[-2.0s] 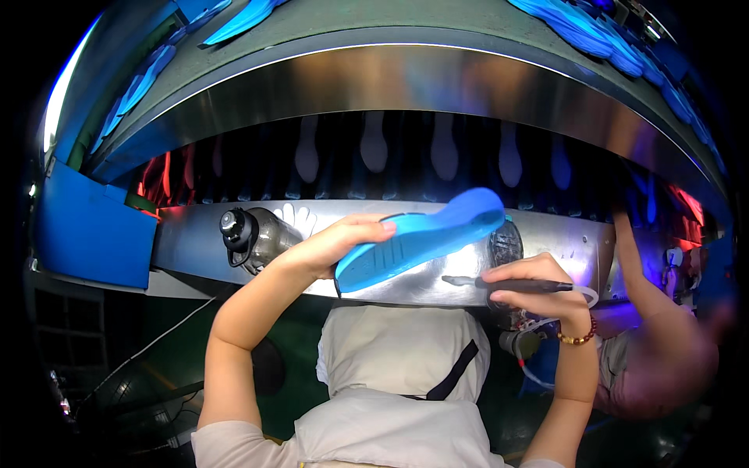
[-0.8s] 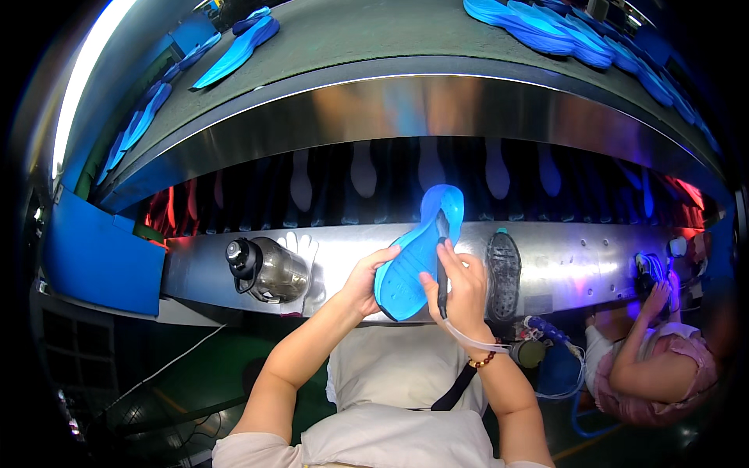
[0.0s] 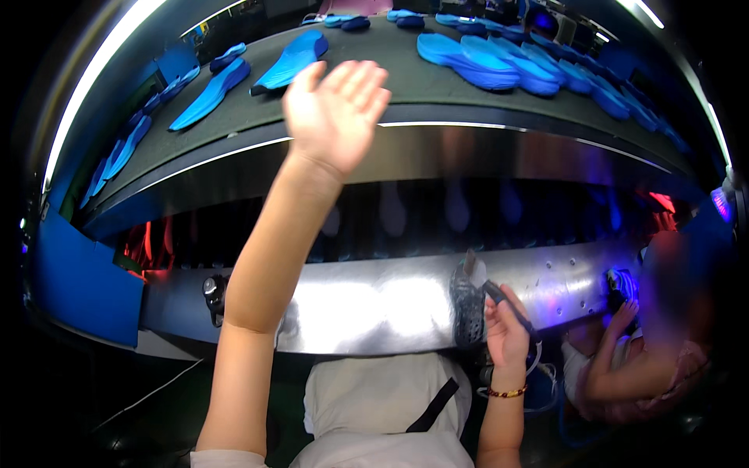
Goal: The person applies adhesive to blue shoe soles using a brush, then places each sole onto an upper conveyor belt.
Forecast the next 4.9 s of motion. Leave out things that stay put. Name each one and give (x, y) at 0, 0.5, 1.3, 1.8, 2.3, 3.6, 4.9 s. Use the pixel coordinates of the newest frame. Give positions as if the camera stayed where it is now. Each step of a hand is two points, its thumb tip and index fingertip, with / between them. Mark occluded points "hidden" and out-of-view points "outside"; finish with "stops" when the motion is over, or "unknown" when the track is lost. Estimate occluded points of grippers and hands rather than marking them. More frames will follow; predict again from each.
black glue brush with tube: (501, 300) (506, 314) (487, 310) (408, 312) (434, 297) (442, 352) (449, 350)
blue shoe sole: (451, 54) (468, 69) (384, 317) (393, 313) (393, 315) (340, 259) (417, 321)
left hand: (316, 64)/(354, 62) (486, 86)/(456, 82) (356, 301)/(401, 308) (355, 295)/(402, 294) (347, 285)/(416, 294) (277, 256)/(360, 235) (395, 310)/(414, 314)
right hand: (505, 303)/(502, 287) (503, 314)/(504, 300) (470, 307)/(469, 296) (398, 308)/(399, 297) (419, 305)/(415, 293) (435, 353)/(430, 339) (440, 363)/(431, 352)

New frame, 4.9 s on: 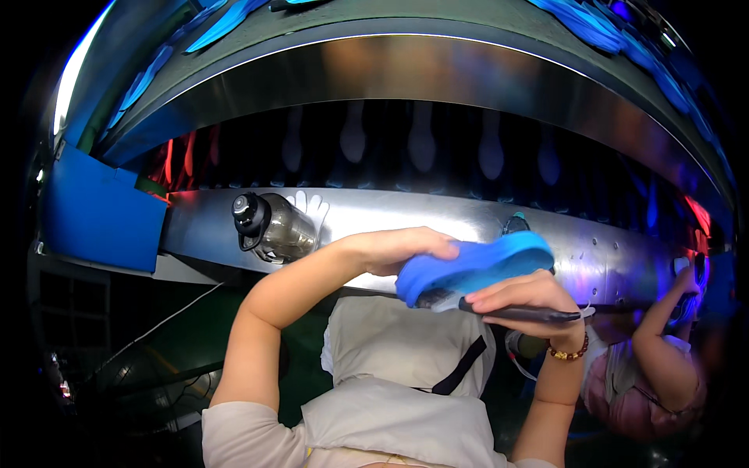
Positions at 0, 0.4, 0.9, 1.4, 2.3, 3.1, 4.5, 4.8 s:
black glue brush with tube: (503, 310) (514, 308) (509, 281) (487, 262) (469, 326) (491, 305) (522, 306) (537, 290)
blue shoe sole: (474, 269) (447, 265) (432, 242) (430, 249) (396, 202) hidden (446, 271) (439, 252)
left hand: (453, 253)/(467, 261) (429, 238)/(442, 251) (378, 212)/(406, 226) (392, 197)/(450, 211) (337, 155)/(422, 156) unknown
right hand: (491, 322)/(485, 308) (501, 316)/(494, 303) (506, 296)/(504, 280) (470, 266)/(471, 253) (465, 326)/(463, 313) (478, 310)/(479, 291) (507, 308)/(499, 297) (520, 299)/(512, 282)

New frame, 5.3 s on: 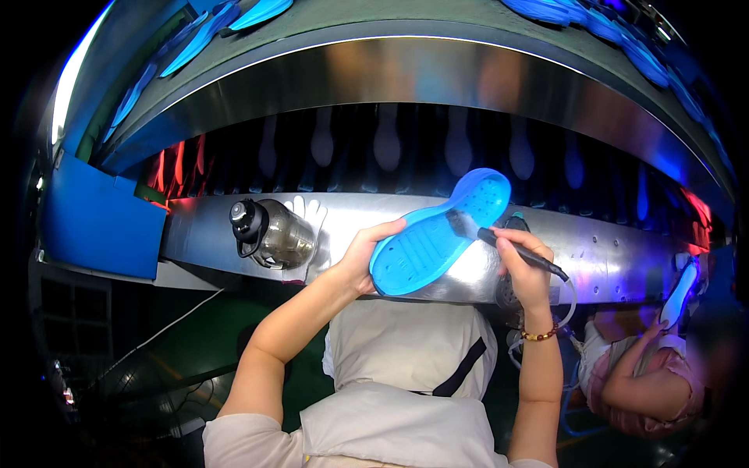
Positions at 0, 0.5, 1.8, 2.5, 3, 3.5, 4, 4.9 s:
black glue brush with tube: (506, 245) (467, 256) (544, 290) (550, 274) (505, 229) (480, 320) (511, 261) (507, 284)
blue shoe sole: (440, 234) (434, 229) outside stops
blue shoe sole: (536, 8) (536, 8) (550, 1) (436, 246) (451, 261) (431, 248) (450, 264) (424, 214)
left hand: (403, 221)/(429, 229) (400, 216)/(424, 219) (535, 13)/(508, 4) (408, 238)/(449, 246) (408, 232)/(470, 243) (385, 219)/(449, 231) (401, 227)/(469, 241) (357, 199)/(445, 192)
right hand: (498, 242)/(494, 232) (463, 251)/(466, 236) (552, 287)/(546, 279) (547, 278)/(550, 260) (492, 227)/(489, 217) (467, 315)/(464, 302) (487, 276)/(484, 260) (492, 312)/(487, 292)

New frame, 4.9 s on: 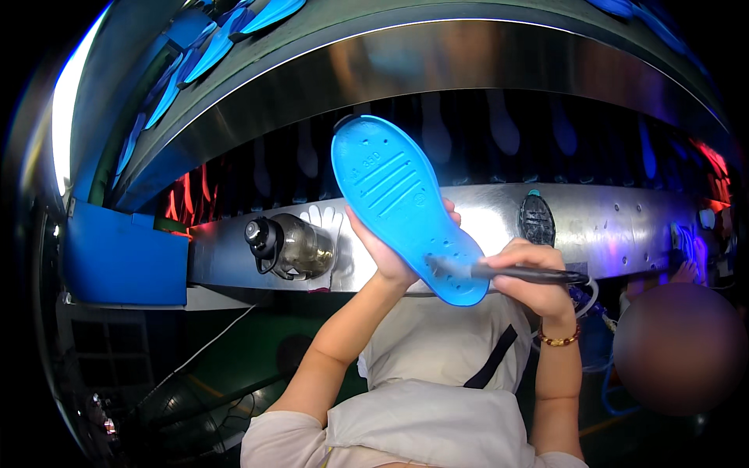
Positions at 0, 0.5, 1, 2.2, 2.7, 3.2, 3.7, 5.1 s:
black glue brush with tube: (507, 273) (507, 294) (503, 306) (534, 283) (514, 265) (479, 319) (507, 283) (488, 333)
blue shoe sole: (405, 211) (397, 192) (481, 180) (447, 249) (425, 223) (421, 218) (400, 208) (455, 163)
left hand: (341, 205)/(430, 182) (326, 189)/(418, 162) (416, 210)/(458, 191) (401, 217)/(426, 229) (376, 186)/(440, 189) (374, 189)/(439, 185) (336, 181)/(421, 165) (391, 173)/(452, 170)
right hand: (493, 305)/(485, 284) (496, 301)/(489, 282) (494, 313)/(488, 295) (523, 291)/(512, 278) (505, 272)/(499, 257) (470, 306)/(465, 298) (483, 306)/(478, 290) (473, 343)/(464, 329)

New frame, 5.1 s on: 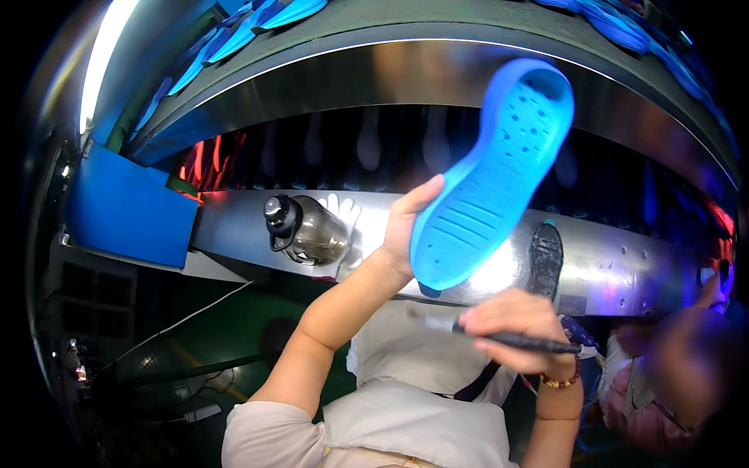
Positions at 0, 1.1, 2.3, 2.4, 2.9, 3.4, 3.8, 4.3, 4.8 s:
black glue brush with tube: (497, 336) (523, 287) (551, 300) (551, 299) (557, 309) (569, 304) (599, 298) (554, 243) (534, 309)
blue shoe sole: (491, 178) (489, 250) outside stops
blue shoe sole: hidden hidden outside outside outside (567, 19) (477, 197) (499, 274) (484, 268)
left hand: (435, 175)/(487, 183) (461, 228)/(482, 241) outside outside (556, 19)/(549, 6) (540, 2)/(527, 3) (420, 212)/(484, 206) (467, 234)/(525, 253) (452, 225)/(506, 245)
right hand: (482, 344)/(476, 329) (522, 291)/(512, 273) (555, 298)/(550, 290) (554, 295)/(549, 287) (559, 302)/(554, 293) (563, 302)/(568, 289) (596, 299)/(598, 282) (540, 238)/(538, 229) (525, 295)/(525, 282)

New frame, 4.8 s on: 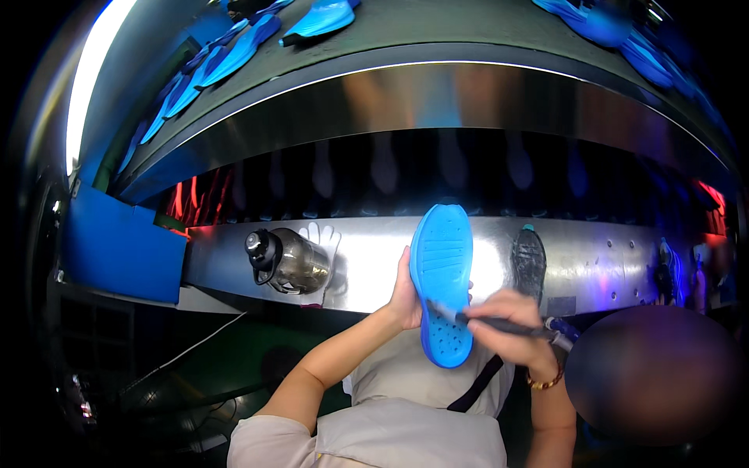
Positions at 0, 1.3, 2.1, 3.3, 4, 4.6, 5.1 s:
black glue brush with tube: (491, 322) (507, 307) (498, 319) (528, 317) (482, 312) (501, 300) (468, 340)
blue shoe sole: (442, 284) (404, 221) (488, 239) (428, 252) (436, 259) (429, 206) (453, 189)
left hand: (405, 245)/(464, 258) (334, 216)/(422, 192) (427, 242)/(468, 243) (376, 211)/(427, 217) (381, 216)/(452, 214) (364, 201)/(438, 189) (391, 222)/(444, 206)
right hand: (480, 308)/(478, 295) (491, 325)/(487, 308) (480, 336)/(474, 319) (513, 322)/(513, 304) (469, 317)/(466, 304) (498, 310)/(498, 290) (463, 334)/(462, 320)

